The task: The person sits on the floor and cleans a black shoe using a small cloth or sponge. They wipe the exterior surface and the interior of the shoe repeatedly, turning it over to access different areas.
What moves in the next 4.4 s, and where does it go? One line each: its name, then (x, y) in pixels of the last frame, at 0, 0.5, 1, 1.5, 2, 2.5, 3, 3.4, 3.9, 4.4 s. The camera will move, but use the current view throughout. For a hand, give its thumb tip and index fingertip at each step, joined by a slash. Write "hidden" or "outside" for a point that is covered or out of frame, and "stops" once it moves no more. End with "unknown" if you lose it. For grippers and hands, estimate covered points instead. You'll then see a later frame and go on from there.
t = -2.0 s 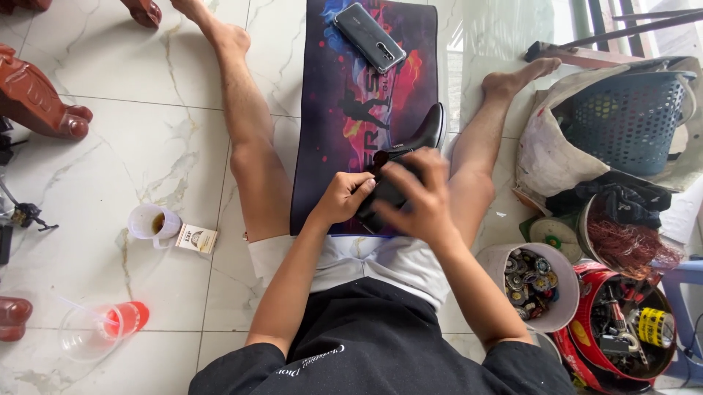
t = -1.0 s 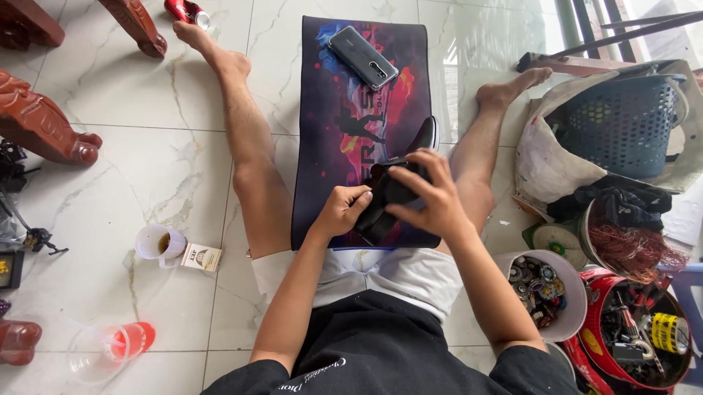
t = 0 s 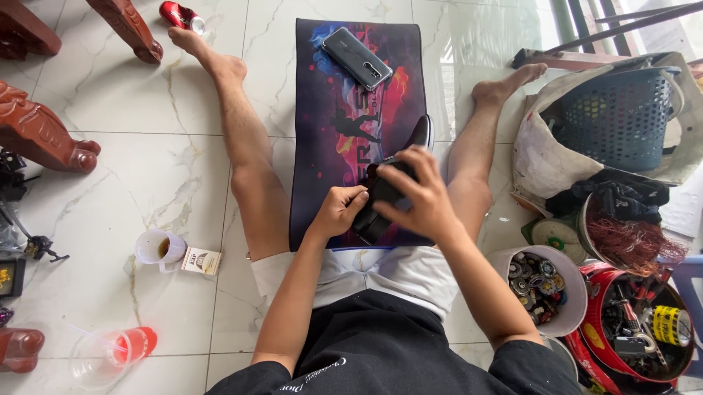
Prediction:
black oval shoe sponge: (394, 184) (414, 152) (405, 169) (368, 219) (380, 206) (405, 175) (404, 184) (398, 183) (364, 226) (401, 179)
left hand: (363, 192)/(370, 210) (361, 193)/(371, 207) (365, 196)/(369, 210) (363, 190)/(365, 211) (360, 192)/(368, 208) (365, 197)/(369, 210) (375, 210)/(371, 209) (351, 186)/(366, 207) (340, 179)/(373, 204) (338, 180)/(372, 202)
right hand: (372, 202)/(380, 169) (390, 163)/(402, 133) (381, 185)/(388, 153) (350, 235)/(355, 201) (362, 227)/(364, 193) (384, 197)/(391, 162) (386, 203)/(393, 163) (370, 209)/(378, 172) (351, 244)/(348, 210) (377, 202)/(386, 167)

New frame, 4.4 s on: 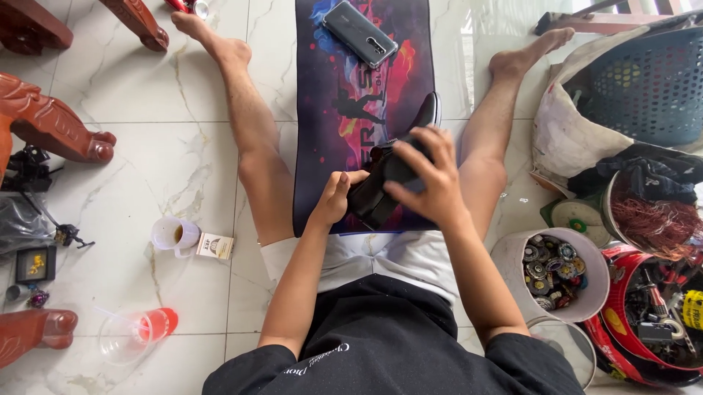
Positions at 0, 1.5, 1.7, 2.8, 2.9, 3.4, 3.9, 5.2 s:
black leather shoe: (390, 165) (389, 178) (391, 180) (395, 179) (395, 180) (398, 178) (400, 177) (404, 177)
black oval shoe sponge: (404, 162) (427, 167) (415, 200) (421, 211) (431, 184) (414, 188) (398, 214) (429, 193)
left hand: (339, 166)/(377, 187) (346, 205)/(352, 191) (381, 208)/(367, 187) (395, 205)/(368, 194) (395, 206)/(369, 195) (392, 205)/(375, 194) (385, 206)/(375, 194) (389, 209)/(381, 194)
right hand: (380, 187)/(387, 150) (416, 171)/(413, 142) (403, 219)/(400, 185) (412, 223)/(410, 192) (411, 207)/(412, 177) (399, 208)/(400, 177) (389, 233)/(388, 202) (413, 203)/(417, 174)

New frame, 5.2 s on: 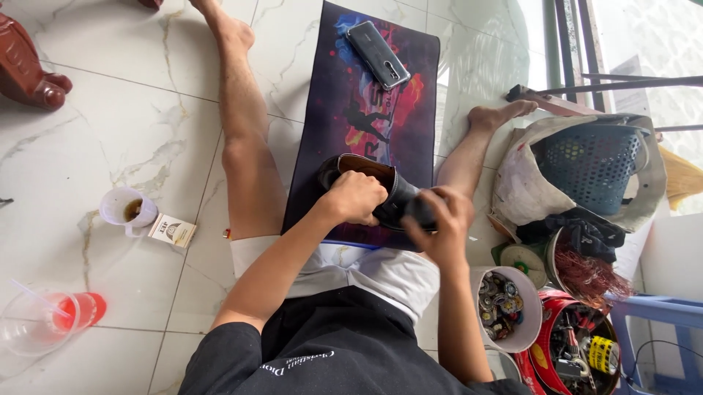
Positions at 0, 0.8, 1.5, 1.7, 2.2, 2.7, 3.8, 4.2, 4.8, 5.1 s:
black leather shoe: (392, 193) (389, 188) (398, 187) (395, 186) (391, 186) (392, 178) stops
black oval shoe sponge: (422, 212) (420, 199) (444, 189) (421, 192) (437, 169) (393, 203) (405, 209) (403, 211) (423, 198) (400, 212)
left hand: (372, 220)/(367, 205) (373, 210)/(371, 195) (359, 169)/(358, 167) (351, 163)/(355, 156) (355, 171)/(340, 184) (353, 185)/(340, 185) (351, 181)/(336, 186) stops
right hand: (403, 219)/(414, 192) (404, 199)/(426, 178) (429, 190)/(450, 169) (403, 196)/(422, 171) (419, 178)/(436, 154) (383, 208)/(401, 176) (388, 216)/(412, 186) (383, 220)/(408, 187) (407, 208)/(425, 176) (388, 225)/(403, 185)

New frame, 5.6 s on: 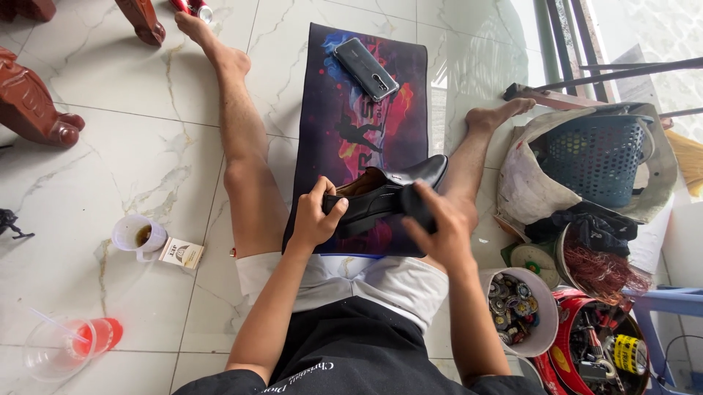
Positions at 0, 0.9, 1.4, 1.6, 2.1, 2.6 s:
black leather shoe: (383, 192) (384, 193) (383, 194) (383, 193) (385, 183) (384, 175)
black oval shoe sponge: (417, 207) (439, 172) (440, 173) (441, 174) (419, 214) (405, 210)
left hand: (347, 198)/(332, 204) (347, 199)/(332, 205) (348, 203)/(333, 205) (347, 205)/(332, 205) (353, 164)/(356, 153) (395, 182)/(375, 180)
right hand: (405, 220)/(417, 183) (439, 180)/(436, 154) (432, 171)/(434, 152) (435, 173)/(436, 154) (404, 225)/(408, 203) (385, 229)/(388, 204)

